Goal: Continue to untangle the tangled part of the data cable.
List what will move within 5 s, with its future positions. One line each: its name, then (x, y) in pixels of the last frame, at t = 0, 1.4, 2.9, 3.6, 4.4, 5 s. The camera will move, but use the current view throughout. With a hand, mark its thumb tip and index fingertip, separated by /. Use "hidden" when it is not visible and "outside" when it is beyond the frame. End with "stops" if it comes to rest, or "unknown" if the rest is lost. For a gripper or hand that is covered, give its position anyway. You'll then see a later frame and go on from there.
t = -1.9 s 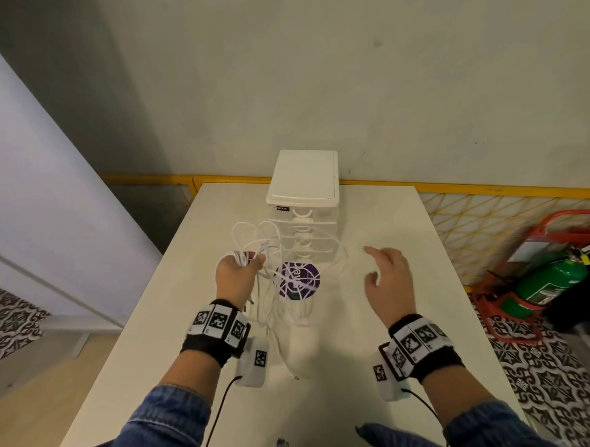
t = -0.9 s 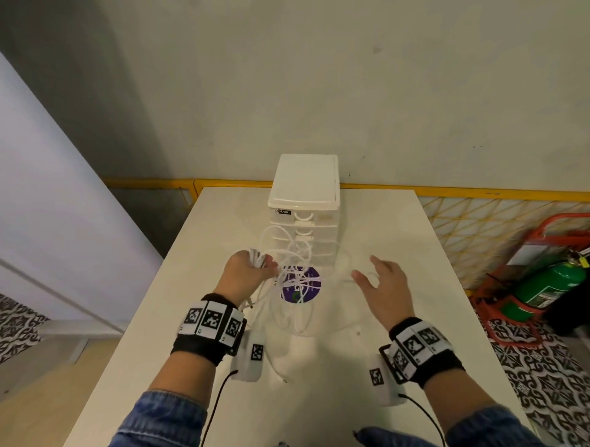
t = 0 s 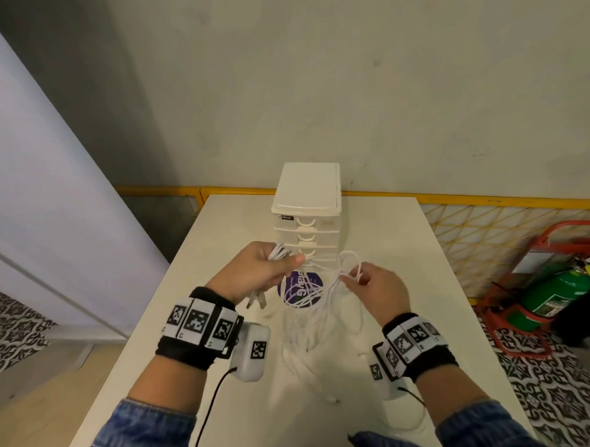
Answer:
tangled white data cable: (309, 281) (295, 265) (261, 246) (211, 240) (302, 258) (308, 260)
left hand: (304, 255)/(283, 271) (288, 253)/(271, 267) (255, 245)/(242, 261) (208, 229)/(202, 246) (291, 259)/(275, 268) (265, 252)/(260, 263)
right hand: (340, 276)/(351, 279) (329, 282)/(327, 275) (357, 270)/(358, 270) (420, 321)/(426, 326) (327, 267)/(315, 255) (374, 275)/(372, 282)

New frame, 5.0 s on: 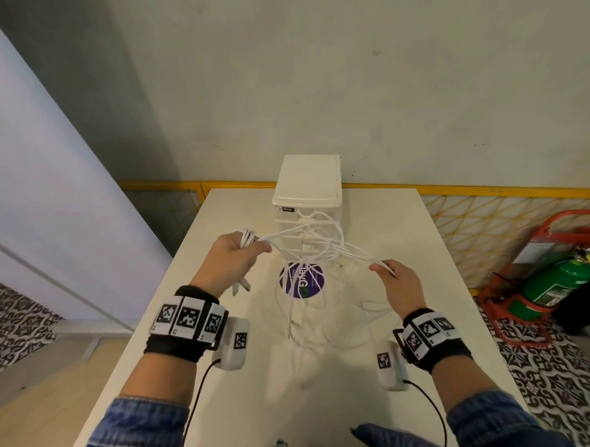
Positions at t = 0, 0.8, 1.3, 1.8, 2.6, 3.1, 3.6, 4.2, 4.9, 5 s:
tangled white data cable: (309, 251) (300, 266) (301, 250) (301, 258) (292, 277) (299, 273) (305, 277) (295, 285) (284, 262) (285, 265)
left hand: (266, 243)/(261, 253) (280, 234)/(288, 248) (228, 226)/(233, 239) (233, 226)/(241, 235) (243, 232)/(239, 259) (295, 271)/(292, 274) (304, 275)/(294, 278) (283, 259)/(278, 270) (202, 225)/(209, 221) (207, 222)/(215, 220)
right hand: (374, 265)/(372, 272) (305, 278)/(308, 258) (383, 262)/(374, 254) (376, 283)/(366, 271) (312, 284)/(304, 278) (314, 261)/(300, 242) (331, 274)/(326, 263) (341, 274)/(337, 265) (389, 273)/(385, 277) (391, 282)/(387, 293)

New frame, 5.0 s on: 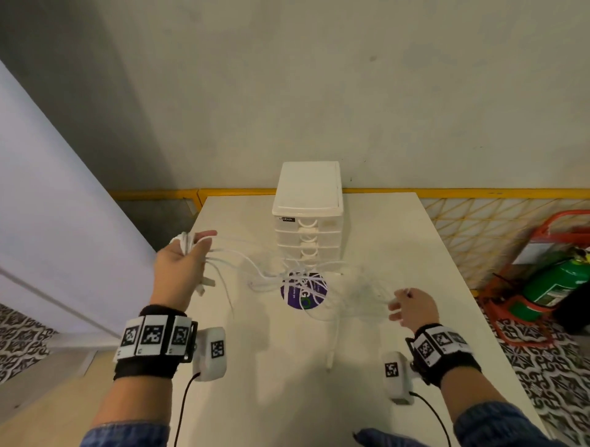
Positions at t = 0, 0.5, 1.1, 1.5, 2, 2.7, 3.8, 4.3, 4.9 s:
tangled white data cable: (288, 278) (293, 276) (309, 262) (319, 277) (322, 285) (311, 286) (309, 280) (297, 281) (312, 267)
left hand: (207, 237)/(215, 234) (290, 241)/(300, 245) (265, 253)/(254, 270) (320, 255)/(307, 265) (314, 278)/(303, 286) (282, 269)/(266, 278) (292, 290)/(282, 296) (285, 248)/(294, 270) (290, 267)/(277, 282)
right hand: (397, 291)/(393, 303) (298, 298)/(294, 284) (360, 253)/(353, 270) (334, 259)/(323, 271) (335, 266)/(336, 271) (350, 294)/(369, 305) (360, 228)/(355, 233) (330, 265)/(334, 251) (367, 243)/(358, 251)

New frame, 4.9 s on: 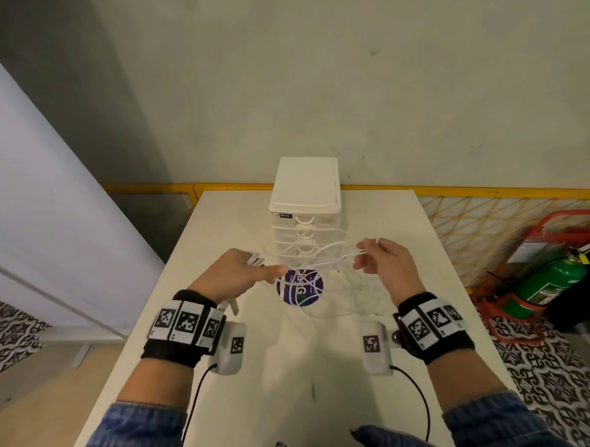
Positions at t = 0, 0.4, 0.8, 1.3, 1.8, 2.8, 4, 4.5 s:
tangled white data cable: (309, 265) (320, 264) (308, 269) (313, 251) (319, 259) (277, 261) (275, 270) (305, 277)
left hand: (287, 265)/(273, 280) (282, 251)/(273, 271) (315, 241)/(301, 266) (264, 217)/(261, 244) (320, 261)/(307, 288) (208, 175)/(236, 185) (253, 194)/(270, 220) (321, 274)/(304, 286)
right hand: (364, 241)/(355, 249) (382, 240)/(382, 260) (294, 274)/(292, 246) (347, 268)/(358, 239) (339, 247)/(336, 242) (291, 286)/(289, 289) (292, 290)/(285, 282) (314, 282)/(323, 247)

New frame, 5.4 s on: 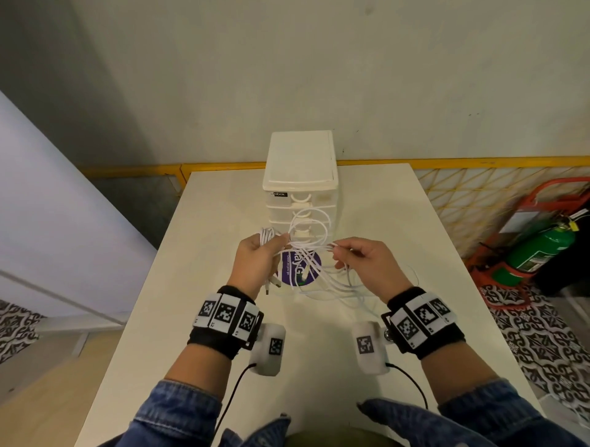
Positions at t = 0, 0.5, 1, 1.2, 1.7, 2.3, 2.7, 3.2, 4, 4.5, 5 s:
tangled white data cable: (304, 253) (307, 256) (301, 260) (298, 262) (304, 260) (291, 235) (292, 244) (289, 249) (300, 253) (305, 244) (302, 257)
left hand: (287, 236)/(280, 249) (294, 238)/(291, 252) (300, 237)/(294, 244) (292, 232)/(289, 239) (298, 264)/(286, 264) (261, 221)/(248, 237) (275, 246)/(271, 240) (277, 249)/(275, 238) (283, 251)/(298, 229) (286, 235)/(282, 254) (280, 241)/(258, 256)
right hand: (334, 250)/(329, 248) (331, 239)/(323, 232) (338, 241)/(342, 235) (312, 274)/(314, 256) (334, 254)/(328, 245) (372, 252)/(379, 270) (363, 220)/(350, 211) (330, 243)/(324, 253) (336, 235)/(336, 230) (355, 228)/(346, 223) (396, 251)/(401, 227)

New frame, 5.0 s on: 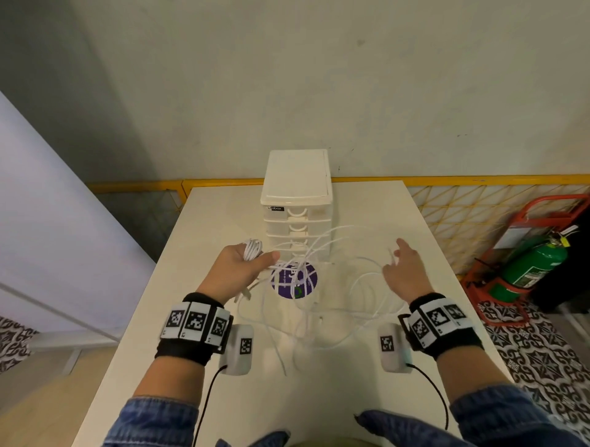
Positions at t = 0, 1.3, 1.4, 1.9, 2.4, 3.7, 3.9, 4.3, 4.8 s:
tangled white data cable: (297, 267) (291, 272) (294, 272) (281, 253) (289, 269) (296, 269) stops
left hand: (276, 253)/(254, 267) (275, 244)/(271, 261) (278, 244)/(271, 262) (225, 238)/(217, 259) (258, 237)/(257, 257) (304, 276)/(284, 272) (295, 267)/(281, 274) (302, 272)/(292, 274) (297, 270)/(289, 280)
right hand: (389, 263)/(393, 241) (322, 258)/(320, 237) (304, 281)/(303, 263) (400, 241)/(386, 244) (311, 257)/(316, 222) (314, 269)/(310, 265) (317, 264)/(313, 262) (317, 260)/(315, 255) (311, 269)/(308, 256)

